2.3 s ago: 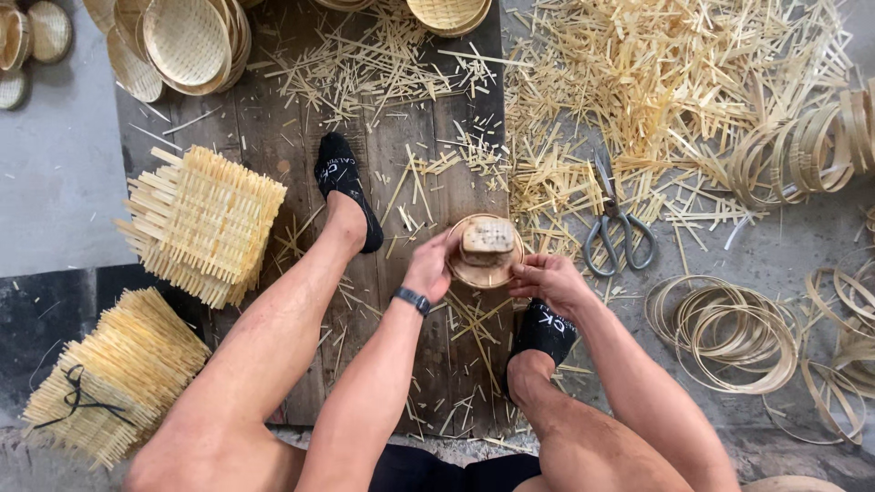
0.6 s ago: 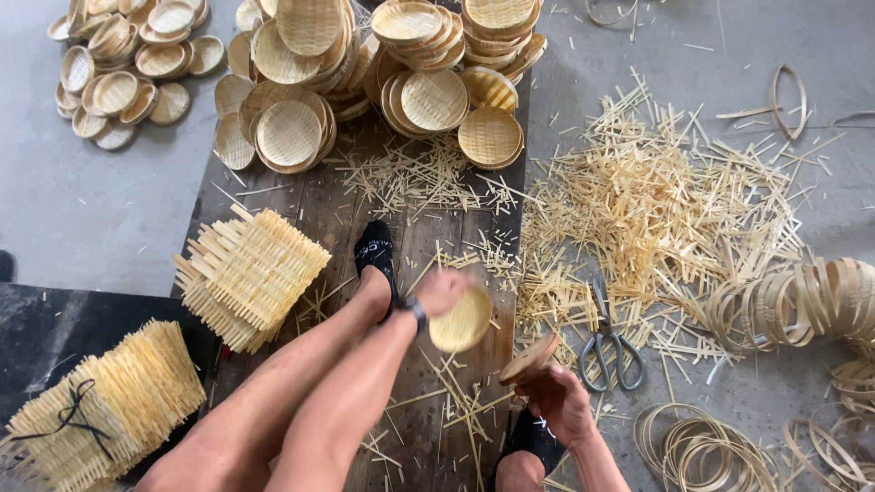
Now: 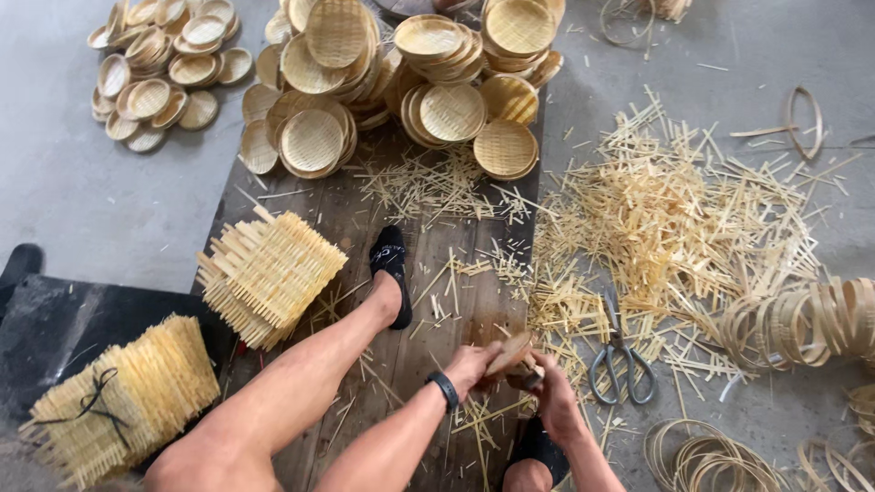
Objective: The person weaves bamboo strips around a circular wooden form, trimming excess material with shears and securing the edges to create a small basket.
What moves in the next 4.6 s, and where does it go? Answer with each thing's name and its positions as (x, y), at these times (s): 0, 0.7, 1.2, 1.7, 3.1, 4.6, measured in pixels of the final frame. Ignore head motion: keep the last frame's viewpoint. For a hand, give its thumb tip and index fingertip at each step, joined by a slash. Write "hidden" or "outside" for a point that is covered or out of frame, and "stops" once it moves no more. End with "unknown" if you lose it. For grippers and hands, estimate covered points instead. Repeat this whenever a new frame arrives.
round wooden form with block handle: (510, 358) (503, 344) (504, 342) (497, 334) hidden hidden
square woven bamboo mat: (284, 267) (289, 253) (295, 254) (367, 210) (527, 360) (527, 360)
thin bamboo hoop: hidden hidden hidden hidden outside (578, 399)
left hand: (498, 345)/(494, 360) (303, 288)/(284, 270) (262, 289)/(252, 288) (313, 227)/(312, 223) (464, 315)/(440, 297) (548, 328)/(553, 349)
right hand: (543, 367)/(527, 353) (538, 367)/(530, 369) (539, 365)/(532, 370) (551, 351)/(542, 352) (730, 462)/(746, 470) (617, 358)/(623, 394)

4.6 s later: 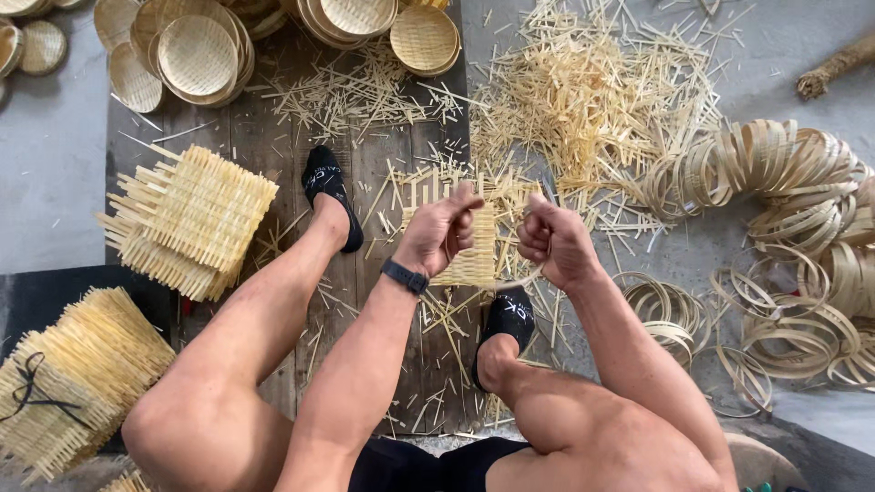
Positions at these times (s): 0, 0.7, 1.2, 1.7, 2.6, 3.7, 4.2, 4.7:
square woven bamboo mat: (454, 239) (454, 239) (454, 239) (454, 239) (454, 239) (454, 239) (454, 239) (462, 215)
thin bamboo hoop: (503, 249) (469, 213) (507, 287) (444, 177) (451, 228) (461, 230) (463, 226) (465, 220)
left hand: (463, 190)/(472, 210) (420, 177)/(436, 195) (449, 162)/(459, 239) (367, 137)/(398, 150) (412, 177)/(415, 194) (427, 224)/(421, 223) (432, 222)/(427, 218) (431, 212)/(426, 212)
right hand: (532, 199)/(542, 231) (479, 266)/(482, 251) (485, 234)/(475, 223) (502, 143)/(481, 156) (492, 195)/(488, 195) (498, 216)/(502, 218) (496, 218)/(504, 214) (498, 212)/(505, 206)

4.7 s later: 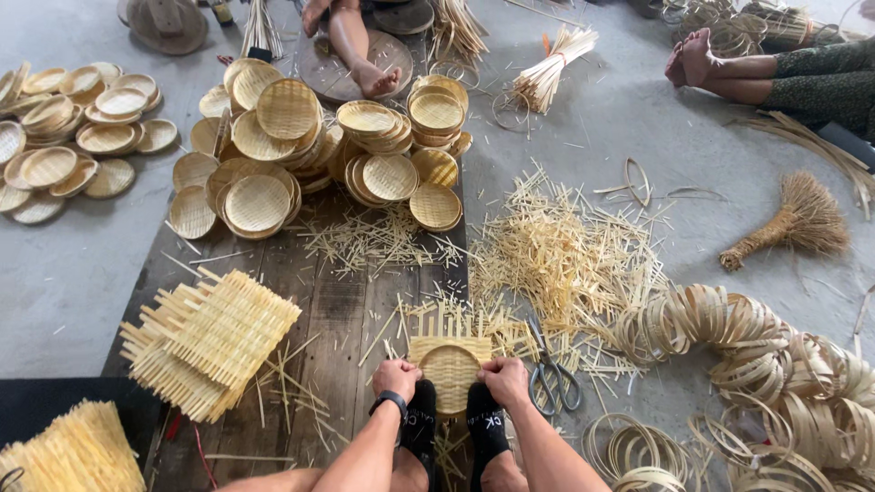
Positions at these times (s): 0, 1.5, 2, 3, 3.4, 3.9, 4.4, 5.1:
square woven bamboo mat: (450, 370) (461, 338) (458, 344) (457, 343) (452, 359) (439, 348) (426, 350) (409, 357)
thin bamboo hoop: (450, 379) (456, 358) (454, 365) (452, 362) (453, 386) (444, 385) (439, 390) (432, 396)
left hand: (418, 371)/(413, 371) (447, 323)/(446, 324) (446, 329)/(444, 328) (445, 328)/(440, 330) (442, 349)/(443, 350) (435, 364)/(417, 359) (409, 382)/(408, 388) (405, 387)/(406, 391)
right hand: (480, 371)/(485, 366) (443, 386)/(441, 399) (438, 393)/(436, 401) (449, 380)/(449, 398) (471, 358)/(482, 369) (430, 352)/(440, 354) (417, 357)/(430, 362) (425, 363)/(427, 364)

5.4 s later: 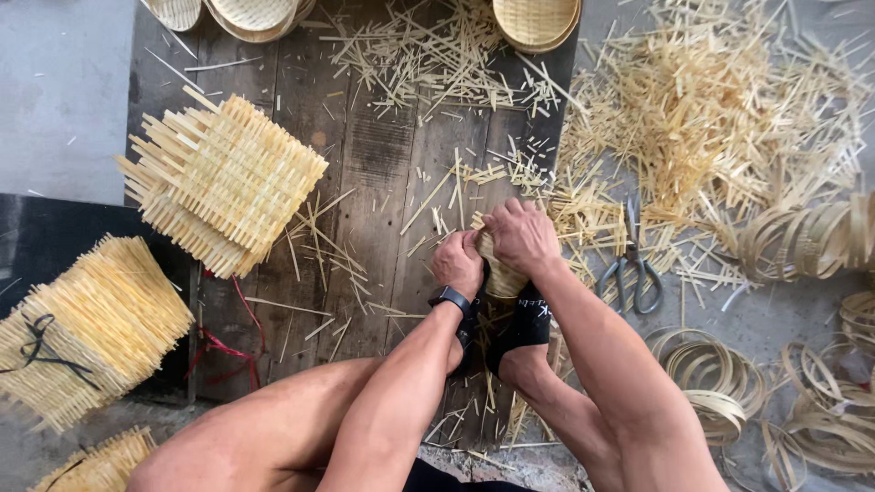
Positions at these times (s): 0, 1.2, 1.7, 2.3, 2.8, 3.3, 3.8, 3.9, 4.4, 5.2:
round wooden form with block handle: hidden hidden (561, 350) (547, 298) (554, 261) (547, 262) (558, 267) stops
square woven bamboo mat: (502, 262) (513, 269) (511, 247) (538, 283) (544, 254) (539, 252) (550, 261) (550, 260) (551, 265) (545, 259)
large metal shears: (632, 262) (632, 262) (632, 262) (637, 266) (617, 289) (610, 332) (588, 288) (588, 283) (598, 283) (597, 285)
left hand: (471, 233)/(472, 235) (476, 242)/(477, 251) (516, 241)/(507, 202) (526, 308)/(520, 277) (554, 277)/(554, 246) (560, 283)/(543, 246) (555, 292)/(560, 257) (557, 292)/(561, 257) (550, 299)/(561, 263) (553, 286)/(550, 254)
right hand: (487, 218)/(498, 219) (483, 221)/(510, 230) (723, 283)/(740, 276) (636, 316)/(653, 308) (617, 326)/(631, 311) (609, 328)/(625, 329) (607, 312)/(625, 301) (602, 304)/(625, 293) (624, 297)/(635, 293) (605, 303)/(636, 296)

